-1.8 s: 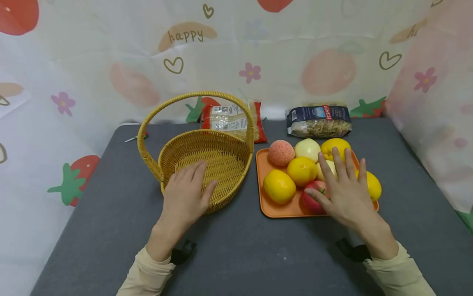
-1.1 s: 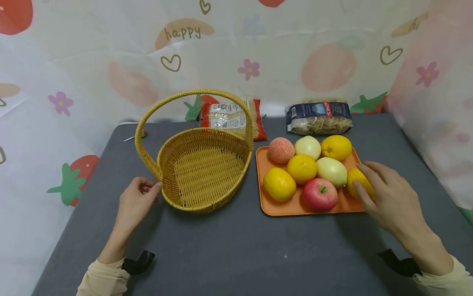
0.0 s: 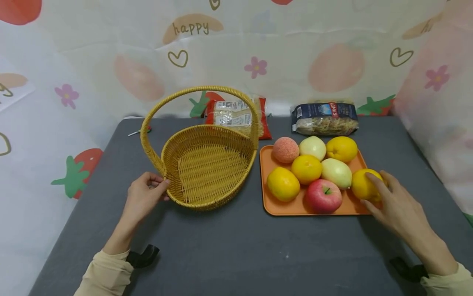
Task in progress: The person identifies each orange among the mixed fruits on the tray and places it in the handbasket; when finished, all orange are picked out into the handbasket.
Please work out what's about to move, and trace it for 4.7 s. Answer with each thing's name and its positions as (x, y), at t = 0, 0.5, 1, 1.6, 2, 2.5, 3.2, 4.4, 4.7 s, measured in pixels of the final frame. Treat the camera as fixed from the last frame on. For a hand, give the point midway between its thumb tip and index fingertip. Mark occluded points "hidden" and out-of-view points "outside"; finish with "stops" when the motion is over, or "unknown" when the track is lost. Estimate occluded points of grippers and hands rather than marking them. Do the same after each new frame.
orange: (365, 184) (365, 184) (367, 171) (290, 154) (245, 156) (230, 156) (231, 162) (231, 154) (231, 154)
right hand: (353, 187) (354, 187) (356, 173) (285, 158) (241, 160) (225, 158) (225, 162) (230, 155) (231, 155)

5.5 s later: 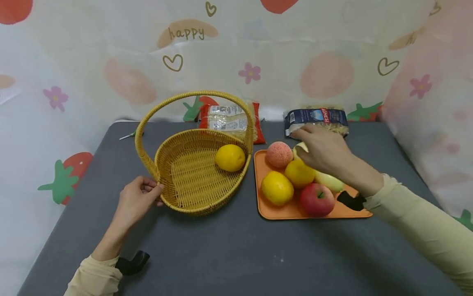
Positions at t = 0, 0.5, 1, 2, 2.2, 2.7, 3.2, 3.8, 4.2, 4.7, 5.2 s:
orange: (334, 154) (331, 154) (330, 155) (293, 140) (260, 150) (217, 169) (213, 180) (212, 183) stops
right hand: (287, 143) (320, 153) (317, 157) (283, 144) (253, 154) (214, 170) (208, 177) stops

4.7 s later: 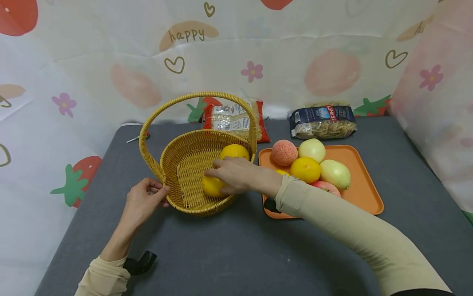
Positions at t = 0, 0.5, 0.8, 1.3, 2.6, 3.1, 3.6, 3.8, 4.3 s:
orange: (305, 170) (305, 170) (305, 170) (305, 170) (303, 171) (302, 171) (304, 163) (304, 154) (276, 140)
right hand: (212, 181) (212, 179) (223, 169) (287, 154) (288, 171) (289, 172) (295, 162) (295, 153) (271, 141)

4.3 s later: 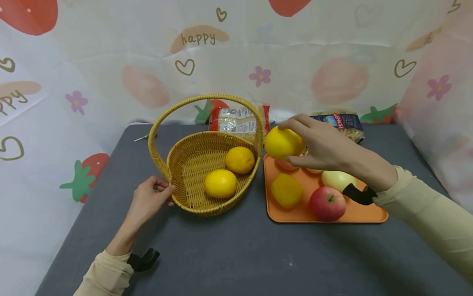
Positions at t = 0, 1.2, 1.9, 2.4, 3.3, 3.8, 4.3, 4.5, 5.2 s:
orange: (283, 143) (203, 148) (207, 155) (210, 158) (212, 151) stops
right hand: (277, 144) (201, 148) (201, 151) (204, 153) (209, 155) (207, 158) (255, 161) (270, 170) (274, 194)

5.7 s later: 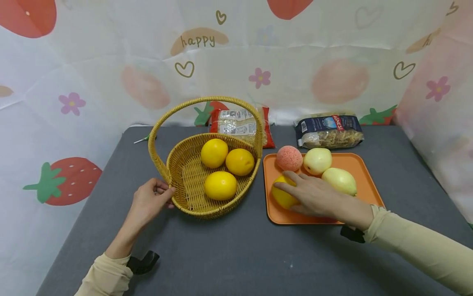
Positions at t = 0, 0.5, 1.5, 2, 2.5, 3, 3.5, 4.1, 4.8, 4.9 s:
orange: (285, 192) (285, 192) (255, 168) (217, 156) (196, 154) (187, 164) (188, 172) (191, 180) stops
right hand: (276, 194) (277, 194) (247, 171) (212, 160) (191, 156) (184, 166) (185, 171) (188, 174) stops

